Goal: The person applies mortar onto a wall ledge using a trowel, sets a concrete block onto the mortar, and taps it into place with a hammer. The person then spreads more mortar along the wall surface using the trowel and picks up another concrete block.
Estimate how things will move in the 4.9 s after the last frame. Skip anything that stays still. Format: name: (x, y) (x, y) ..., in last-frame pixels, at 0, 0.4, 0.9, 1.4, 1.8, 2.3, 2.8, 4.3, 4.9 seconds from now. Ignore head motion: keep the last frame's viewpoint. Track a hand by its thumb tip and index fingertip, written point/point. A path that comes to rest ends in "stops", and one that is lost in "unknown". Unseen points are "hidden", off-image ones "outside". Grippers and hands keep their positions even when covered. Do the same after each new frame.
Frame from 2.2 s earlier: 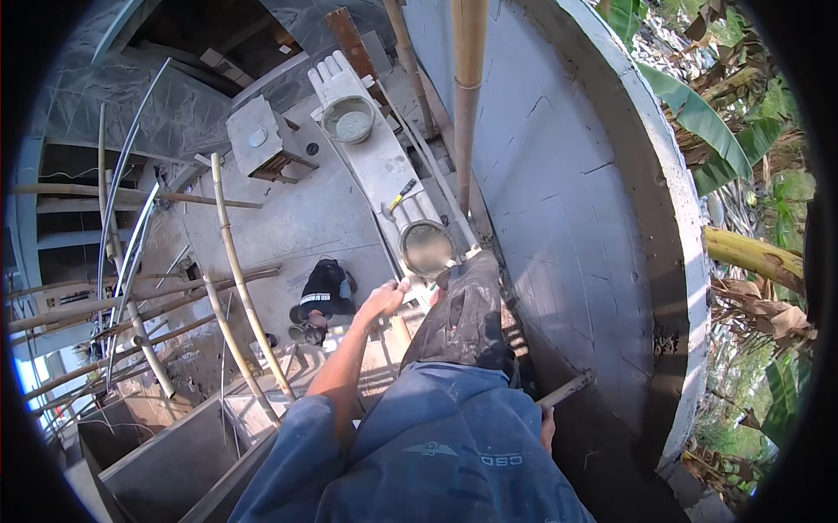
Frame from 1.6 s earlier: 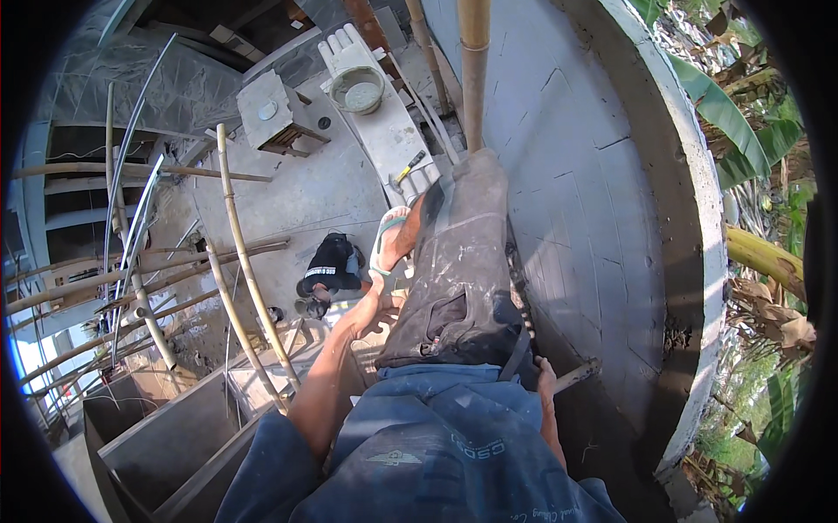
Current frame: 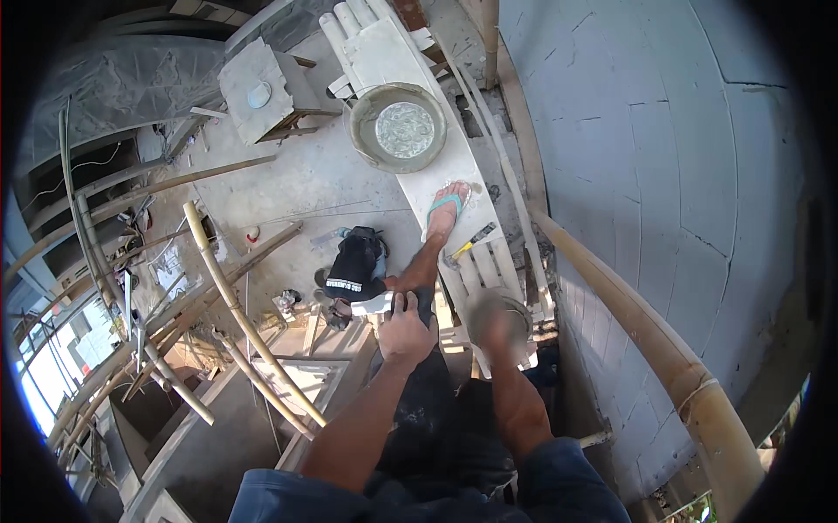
small dark mortar bucket: (499, 323) (499, 323) (496, 318) (489, 231) (356, 41) (349, 50) (376, 48) stops
steel trowel with pale handle: hidden hidden hidden hidden hidden (359, 48) (401, 52) (531, 202) (509, 279)
left hand: (431, 321)/(408, 294) (416, 320)/(395, 294) (430, 318)/(413, 292) (427, 305)/(412, 283) (427, 296)/(414, 280) (429, 284)/(419, 272) (434, 290)/(419, 275) (432, 302)/(421, 283) (413, 325)/(404, 303)
right hand: (493, 308)/(483, 305) (493, 310)/(488, 308) (498, 339)/(503, 330) (518, 248)/(523, 262) (402, 10)/(408, 21) (356, 9)/(356, 15) (401, 40)/(422, 45) (521, 215)/(535, 215) (500, 288)/(509, 293)

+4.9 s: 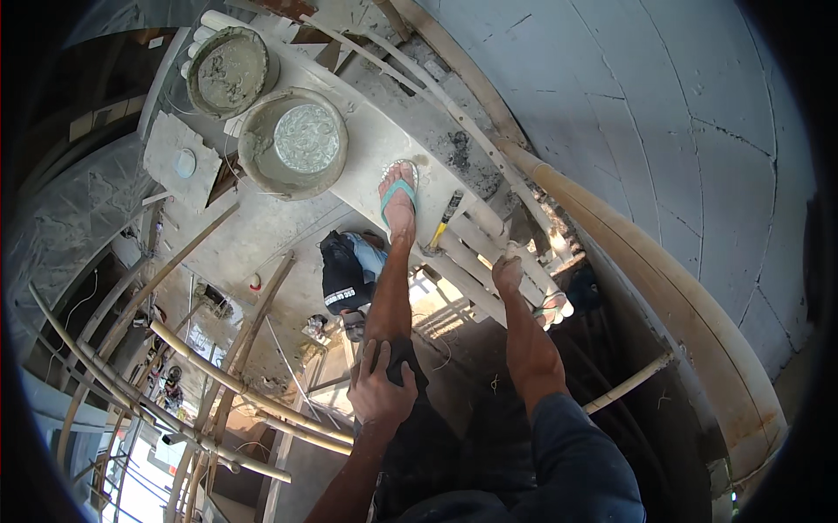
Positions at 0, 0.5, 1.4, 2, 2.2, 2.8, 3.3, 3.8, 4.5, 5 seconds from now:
wide tan mortar bucket: (293, 144) (293, 144) (293, 144) (293, 144) (293, 144) (333, 126) (306, 193) (375, 329) (577, 442) (583, 383)
steel trowel with pale handle: (507, 241) (534, 246) (515, 248) (536, 289) (523, 316) (539, 360) (586, 380) (612, 412) (590, 435) (608, 471)
left hand: (403, 367)/(384, 345) (396, 367)/(379, 346) (405, 364)/(385, 342) (361, 316)/(339, 299) (272, 225)/(269, 232) (301, 167)/(287, 162) (263, 219)/(269, 208) (321, 399)/(289, 360) (480, 501)/(480, 480) (519, 412)/(521, 391)
right hand: (500, 255)/(512, 257) (505, 259)/(510, 265) (511, 273)/(519, 278) (525, 318)/(526, 320) (523, 352)/(526, 346) (520, 404)/(534, 384) (560, 417)/(570, 400) (593, 436)/(596, 423) (575, 453)/(567, 447) (594, 478)/(588, 478)

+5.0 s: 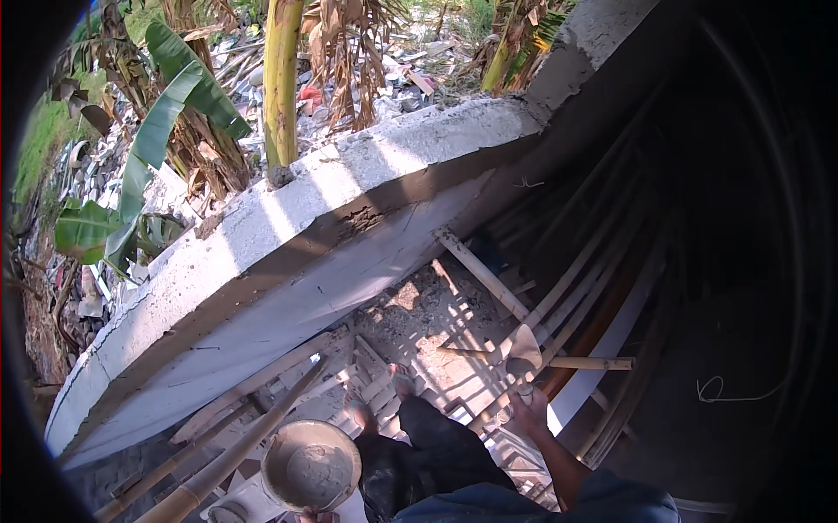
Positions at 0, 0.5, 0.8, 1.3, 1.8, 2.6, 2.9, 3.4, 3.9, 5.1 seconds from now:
wide tan mortar bucket: (312, 467) (329, 476) (351, 467) (354, 440) (340, 408) (352, 389) (349, 385) (363, 355) (382, 317) (343, 448)
steel trowel with pale handle: (522, 357) (511, 105) (492, 96) (490, 108) (509, 111) (544, 128) (549, 128) (548, 152) (554, 141) (400, 406)
left hand: (315, 505)/(313, 497) (364, 519)/(356, 517) (380, 517)/(374, 516) (374, 491)/(370, 489) (341, 460)/(333, 455) (360, 459)/(352, 458) (353, 457)/(348, 456) (437, 326)/(434, 323) (392, 336)/(386, 329) (347, 483)/(334, 475)
right hand: (511, 393)/(515, 394) (511, 124)/(492, 135) (494, 108)/(479, 116) (496, 119)/(477, 126) (508, 123)/(486, 128) (539, 139)/(516, 141) (549, 139)/(526, 138) (538, 158)/(522, 152) (546, 148)/(525, 141) (432, 401)/(427, 387)

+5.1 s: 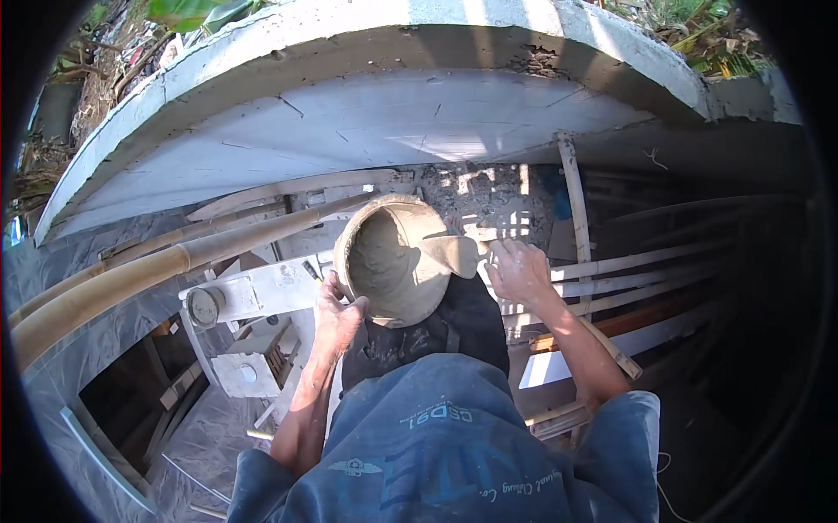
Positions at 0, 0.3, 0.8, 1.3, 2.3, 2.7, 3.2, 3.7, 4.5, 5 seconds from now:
wide tan mortar bucket: (393, 260) (384, 268) (400, 266) (406, 231) (424, 217) (414, 218) (395, 227) (379, 237) (367, 235) (363, 229)
steel trowel with pale handle: (461, 254) (429, 257) (426, 281) (458, 261) (497, 217) (544, 140) (553, 46) (543, 45) (561, 38) (555, 36)
left hand: (364, 303)/(356, 288) (361, 310)/(356, 287) (373, 304)/(367, 287) (371, 282)/(365, 259) (383, 266)/(376, 249) (382, 268)/(373, 258) (369, 275)/(359, 267) (358, 275)/(346, 270) (345, 273)/(336, 266) (340, 267)/(332, 265)
right hand: (493, 268)/(497, 251) (467, 260)/(465, 249) (461, 281)/(460, 271) (488, 269)/(485, 254) (514, 229)/(516, 208) (553, 173)/(561, 157) (546, 85)/(559, 83) (538, 85)/(553, 86) (552, 75)/(565, 86) (547, 71)/(560, 84)

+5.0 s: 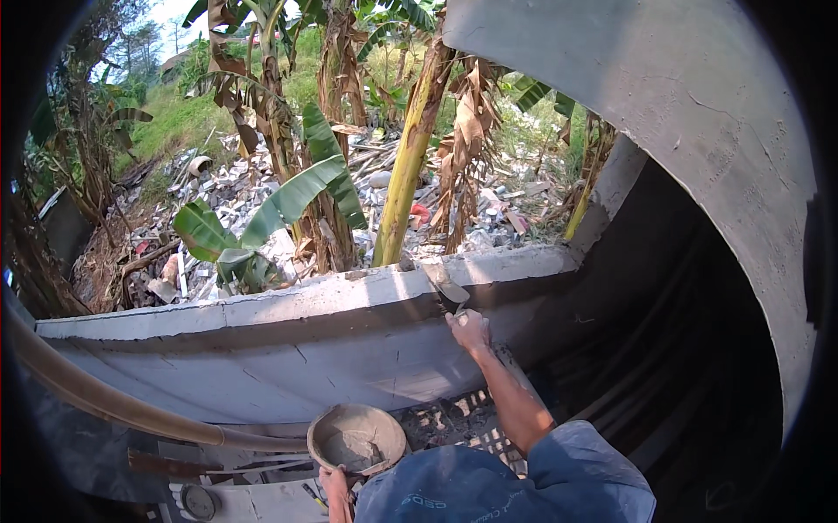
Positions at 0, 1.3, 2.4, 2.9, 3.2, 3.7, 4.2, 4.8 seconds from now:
wide tan mortar bucket: (356, 441) (358, 446) (359, 444) (363, 424) (372, 422) (374, 425) (372, 403) (361, 430)
steel trowel with pale handle: (449, 290) (482, 293) (508, 306) (439, 398) (421, 399) (398, 443) (439, 376) (503, 294)
left hand: (342, 467)/(335, 465) (342, 469)/(335, 464) (340, 467)/(333, 464) (341, 448)/(334, 443) (342, 442)/(334, 436) (346, 444)/(334, 439) (344, 438)/(336, 426) (337, 457)/(328, 454)
right hand: (448, 315)/(461, 318) (493, 289)/(492, 316) (521, 312)/(531, 327) (464, 407)/(473, 394) (429, 399)/(427, 394) (422, 444)/(417, 430) (462, 387)/(463, 378) (519, 294)/(514, 319)

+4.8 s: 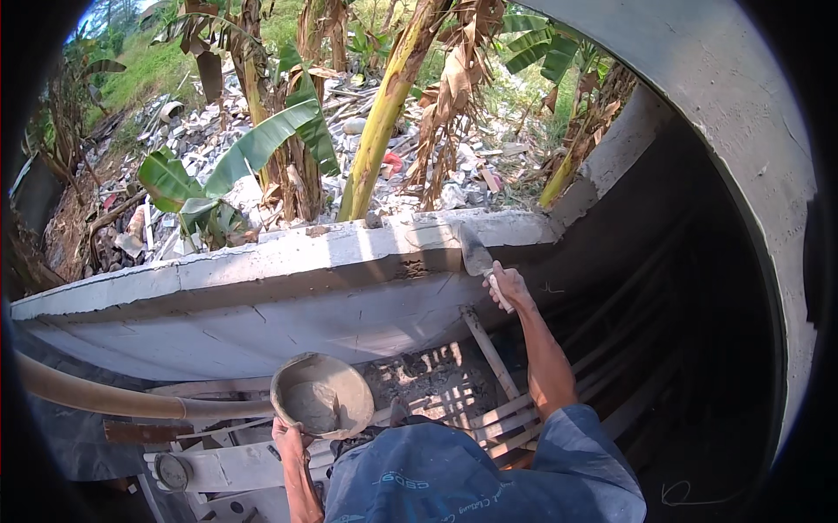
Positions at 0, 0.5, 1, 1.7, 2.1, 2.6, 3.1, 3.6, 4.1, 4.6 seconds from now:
wide tan mortar bucket: (322, 396) (313, 406) (314, 408) (319, 399) (338, 384) (345, 384) (347, 365) (342, 385) (327, 402) (332, 400)
steel trowel with pale handle: (478, 259) (484, 244) (500, 242) (465, 298) (388, 358) (354, 407) (374, 380) (516, 251) (529, 261) (536, 252)
left hand: (299, 425)/(290, 422) (291, 435)/(282, 431) (293, 437)/(285, 435) (297, 427)/(291, 422) (311, 409)/(302, 403) (316, 405)/(305, 398) (314, 402)/(305, 392) (313, 417)/(304, 411) (305, 434)/(294, 432) (308, 430)/(298, 428)
right hand: (495, 261)/(487, 286) (491, 259)/(504, 262) (510, 254)/(523, 257) (476, 333)/(488, 327) (417, 357)/(413, 345) (380, 406)/(374, 396) (404, 391)/(413, 381) (507, 278)/(510, 282) (542, 268)/(524, 286) (553, 248)/(539, 273)

